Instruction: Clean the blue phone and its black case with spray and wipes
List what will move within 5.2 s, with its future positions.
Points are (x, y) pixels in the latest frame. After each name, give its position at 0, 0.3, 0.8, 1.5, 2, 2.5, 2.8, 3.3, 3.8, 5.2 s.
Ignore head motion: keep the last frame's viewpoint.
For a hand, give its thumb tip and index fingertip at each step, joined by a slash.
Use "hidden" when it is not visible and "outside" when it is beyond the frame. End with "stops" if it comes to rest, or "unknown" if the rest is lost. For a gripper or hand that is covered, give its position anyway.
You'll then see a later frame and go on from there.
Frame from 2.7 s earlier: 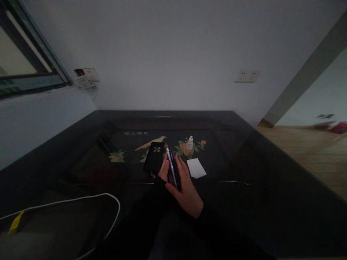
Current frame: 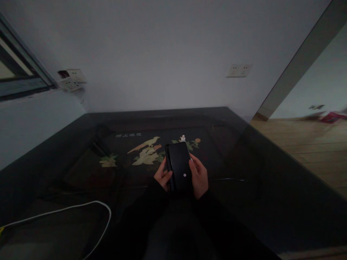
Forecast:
blue smartphone: (181, 166) (180, 167) (176, 168) (172, 166) (172, 167) (171, 166) (175, 172) (180, 176) (163, 163) (171, 165)
black phone case: (169, 168) (169, 169) (174, 170) (172, 168) (172, 168) (171, 167) (175, 174) (180, 177) (163, 165) (171, 166)
left hand: (174, 171)/(165, 159) (175, 172)/(167, 160) (175, 171)/(165, 160) (169, 166)/(164, 156) (169, 166)/(166, 156) (168, 165)/(163, 155) (171, 170)/(169, 157) (176, 176)/(176, 160) (163, 163)/(160, 157) (167, 165)/(159, 160)
right hand: (190, 161)/(188, 154) (191, 161)/(188, 155) (184, 164)/(183, 156) (181, 173)/(174, 168) (178, 172)/(174, 169) (178, 171)/(174, 167) (190, 159)/(184, 156) (194, 158)/(189, 158) (176, 173)/(176, 162) (178, 180)/(177, 166)

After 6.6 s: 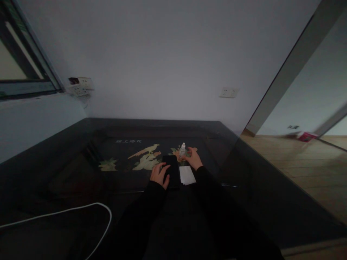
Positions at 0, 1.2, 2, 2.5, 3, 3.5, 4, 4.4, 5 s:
left hand: (167, 175)/(170, 166) (165, 174)/(164, 164) (147, 164)/(147, 156) (150, 165)/(151, 160) (154, 165)/(154, 160) (172, 188)/(162, 161) (172, 189)/(163, 166) stops
right hand: (184, 153)/(186, 150) (191, 180)/(187, 172) (202, 158)/(199, 157) (200, 162)/(196, 161) (199, 162)/(195, 162) (182, 175)/(179, 169) stops

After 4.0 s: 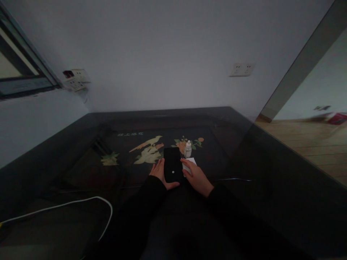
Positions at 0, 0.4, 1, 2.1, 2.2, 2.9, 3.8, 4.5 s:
blue smartphone: (173, 165) (173, 165) (173, 165) (173, 165) (173, 165) (173, 165) (173, 164) (161, 150)
black phone case: (173, 166) (173, 166) (173, 166) (173, 166) (173, 166) (173, 166) (173, 166) (161, 151)
left hand: (175, 184)/(165, 159) (176, 185)/(162, 159) (177, 185)/(162, 160) (176, 185)/(162, 160) (176, 185)/(163, 160) (176, 184)/(164, 160) (171, 173)/(164, 161) (158, 159)/(154, 154)
right hand: (185, 170)/(180, 159) (187, 167)/(180, 159) (186, 169)/(181, 160) (186, 169)/(181, 160) (186, 169)/(181, 160) (186, 169)/(181, 160) (186, 173)/(183, 172) (193, 165)/(187, 161)

